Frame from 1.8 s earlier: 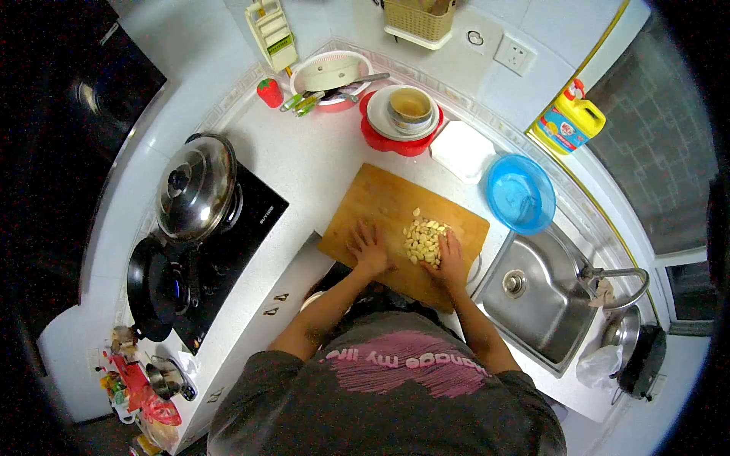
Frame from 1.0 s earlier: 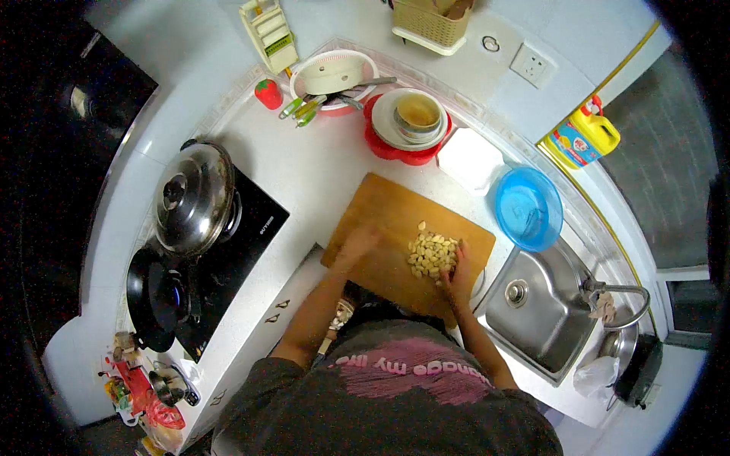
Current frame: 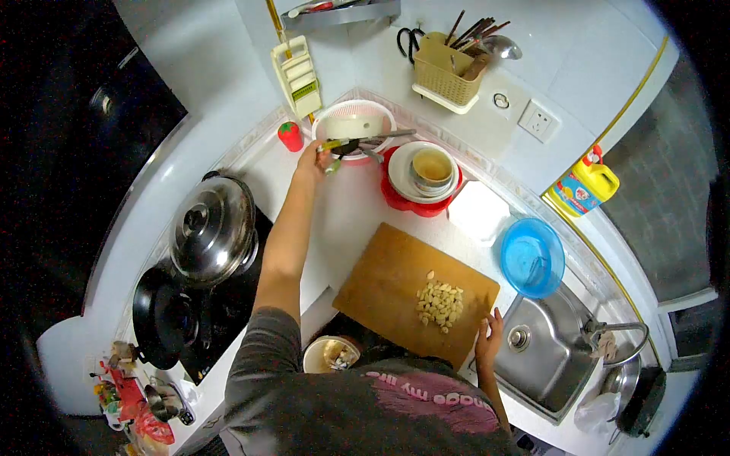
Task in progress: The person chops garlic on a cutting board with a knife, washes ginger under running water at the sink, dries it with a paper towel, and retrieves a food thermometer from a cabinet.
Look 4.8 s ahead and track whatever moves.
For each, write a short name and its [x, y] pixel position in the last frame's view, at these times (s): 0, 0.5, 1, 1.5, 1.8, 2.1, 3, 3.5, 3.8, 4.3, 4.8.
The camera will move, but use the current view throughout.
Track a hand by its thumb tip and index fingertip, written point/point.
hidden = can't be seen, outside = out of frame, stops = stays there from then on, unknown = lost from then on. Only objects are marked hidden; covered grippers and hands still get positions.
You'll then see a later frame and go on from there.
cleaver with yellow handle: [356, 140] [354, 134] [360, 163] [488, 304] [487, 315] [477, 309] [484, 316] [481, 321] [480, 316] [485, 315] [487, 314]
pile of peeled garlic: [439, 303] [439, 303] [439, 303] [439, 303] [439, 303] [439, 303] [445, 305] [458, 298] [458, 298] [452, 300] [449, 307]
left hand: [320, 140]/[325, 147] [322, 123]/[327, 134] [337, 178]/[345, 192] [452, 400]/[454, 396] [430, 292]/[430, 278] [433, 299]/[441, 285] [444, 294]/[443, 290] [474, 281]/[476, 277] [446, 288]/[452, 285] [446, 314]/[449, 311] [442, 319]/[447, 311]
right hand: [485, 322]/[487, 315] [479, 333]/[481, 325] [482, 334]/[484, 325] [481, 335]/[482, 324] [489, 339]/[495, 332] [481, 333]/[487, 324] [479, 341]/[485, 338] [475, 344]/[481, 343] [474, 341]/[481, 340] [477, 342]/[483, 339] [481, 341]/[486, 340]

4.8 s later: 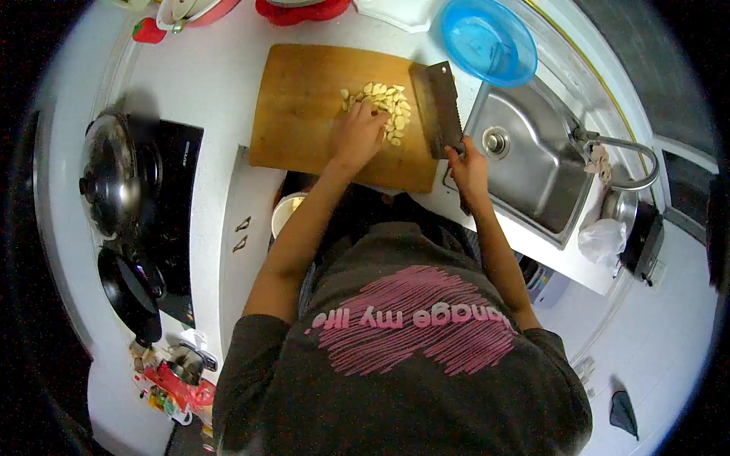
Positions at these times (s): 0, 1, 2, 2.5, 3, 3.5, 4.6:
cleaver with yellow handle: [446, 113] [427, 102] [423, 102] [426, 99] [413, 92] [409, 95] [392, 95]
left hand: [384, 129]/[387, 117] [295, 246]/[291, 241] [381, 115]/[381, 102] [376, 102]/[378, 90] [379, 77]/[382, 58] [388, 84]/[388, 80] [364, 84]/[369, 79]
right hand: [448, 149]/[454, 146] [445, 139]/[450, 124] [435, 141]/[442, 136] [441, 138]/[446, 132] [446, 133]/[445, 119] [434, 123]/[435, 116] [423, 126]/[421, 118]

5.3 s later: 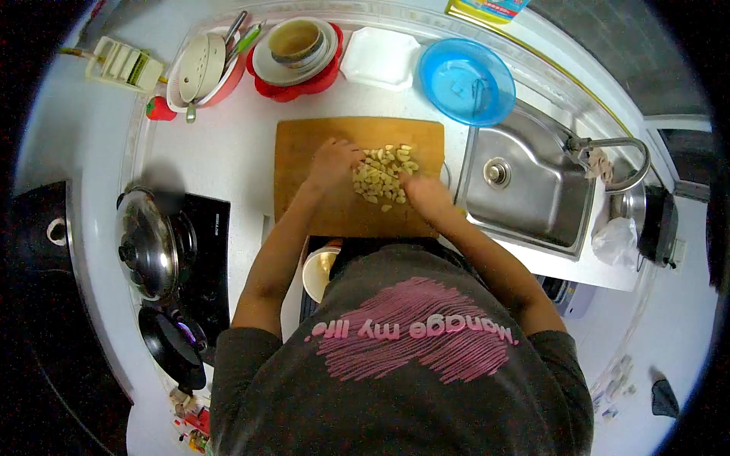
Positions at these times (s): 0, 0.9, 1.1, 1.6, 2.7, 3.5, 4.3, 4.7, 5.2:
cleaver with yellow handle: [382, 168] [378, 178] [379, 179] [378, 168] [374, 189] [378, 180] [373, 193] [373, 199] [377, 201]
left hand: [351, 160]/[359, 154] [348, 174]/[354, 169] [347, 168]/[351, 166] [349, 166]/[354, 161] [344, 192]/[347, 184] [345, 182]/[348, 174] [341, 194]/[343, 188] [342, 202]/[344, 198] [346, 208]/[348, 203]
right hand: [411, 189]/[411, 183] [403, 194]/[402, 190] [406, 191]/[406, 187] [408, 189]/[406, 181] [407, 200]/[405, 195] [406, 190]/[405, 184] [406, 203]/[407, 197] [401, 204]/[401, 200] [411, 211]/[404, 204]

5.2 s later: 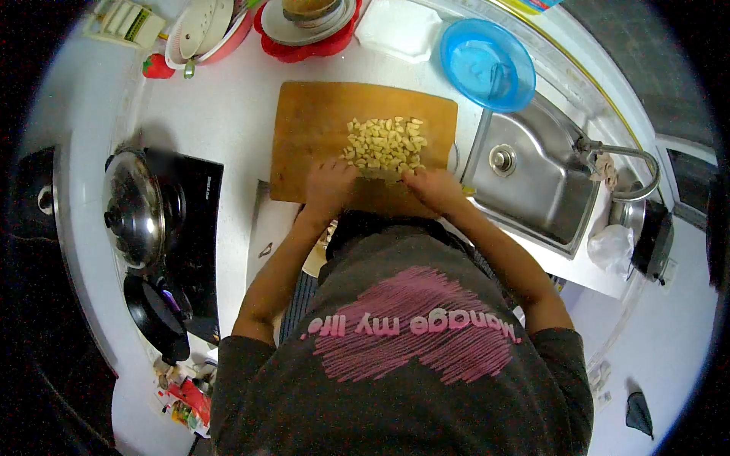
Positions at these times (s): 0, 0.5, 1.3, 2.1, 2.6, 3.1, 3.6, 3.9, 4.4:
cleaver with yellow handle: [382, 174] [386, 168] [378, 177] [396, 162] [399, 161] [394, 157] [417, 126] [418, 127] [413, 137]
pile of peeled garlic: [384, 146] [384, 146] [384, 146] [384, 146] [384, 146] [384, 146] [384, 146] [372, 141] [386, 165]
left hand: [349, 178]/[352, 173] [356, 174]/[358, 166] [348, 180]/[350, 178] [366, 156]/[368, 154] [366, 157]/[372, 150] [363, 152]/[369, 144] [425, 190]/[425, 162] [411, 167]/[408, 140] [396, 144]/[380, 116]
right hand: [417, 188]/[410, 181] [419, 179]/[414, 173] [410, 189]/[408, 183] [424, 179]/[426, 173] [429, 176]/[428, 170] [420, 172]/[423, 167] [428, 154]/[429, 160] [431, 152]/[431, 163] [428, 163]/[428, 171]

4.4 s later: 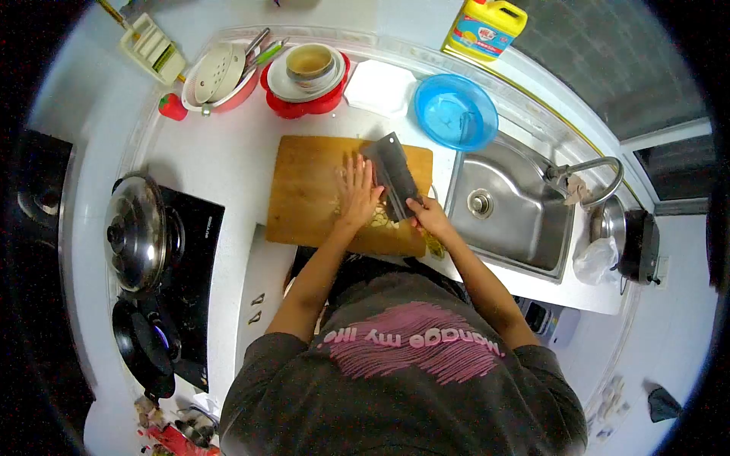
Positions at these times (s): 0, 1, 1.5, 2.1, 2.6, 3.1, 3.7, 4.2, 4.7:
cleaver with yellow handle: [395, 178] [402, 161] [394, 188] [390, 221] [405, 212] [385, 189] [408, 179] stops
pile of peeled garlic: [372, 206] [368, 192] [374, 195] [378, 185] [372, 197] stops
left hand: [380, 186]/[366, 161] [381, 213]/[371, 185] [352, 196]/[344, 172] [370, 209]/[376, 187] [358, 182]/[359, 167] [343, 158]/[345, 149] [371, 111]/[358, 114] [345, 167]/[337, 160] [434, 195]/[428, 185]
right hand: [408, 199]/[410, 208] [412, 190]/[411, 196] [426, 220]/[431, 212] [432, 224]/[431, 216] [448, 227]/[449, 213] [412, 221]/[419, 213] [433, 202]/[438, 202] [446, 204]/[452, 193] [602, 270]/[601, 267]

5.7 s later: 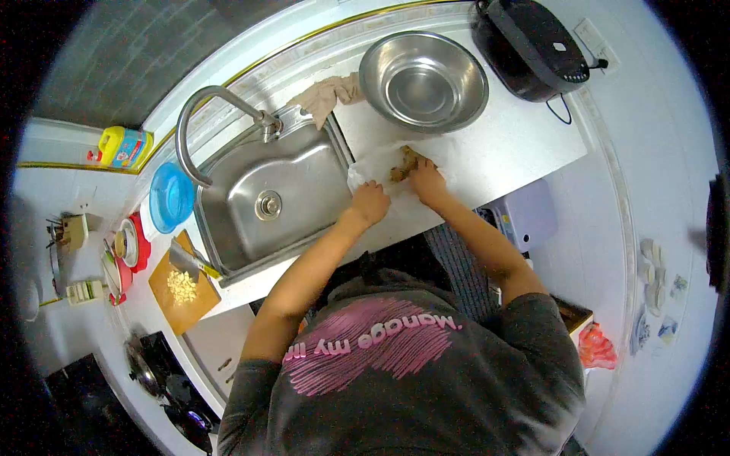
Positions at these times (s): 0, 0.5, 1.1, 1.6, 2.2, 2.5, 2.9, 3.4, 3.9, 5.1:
cleaver with yellow handle: [187, 260] [187, 260] [187, 260] [187, 260] [187, 260] [187, 260] [186, 259] [159, 261] [171, 252] [181, 260]
long piece of ginger: [414, 160] [385, 139] [194, 260] [147, 307] [125, 280] [177, 274] [154, 311] [151, 308] [184, 292] [186, 263]
thin white plastic bag: [394, 170] [413, 168] stops
left hand: [381, 205]/[381, 204] [364, 180]/[362, 155] [207, 289]/[184, 278] [158, 320]/[154, 328] [135, 295]/[127, 277] [174, 289]/[180, 280] [158, 316]/[160, 310] [145, 309]/[148, 302] [179, 292]/[182, 287] [186, 263]/[188, 253]
right hand: [419, 182]/[416, 174] [398, 135]/[384, 117] [206, 251]/[176, 233] [154, 310]/[129, 282] [124, 283]/[113, 259] [173, 254]/[168, 242] [204, 265]/[200, 254] [178, 269]/[179, 260] [195, 265]/[195, 255] [220, 270]/[199, 256]

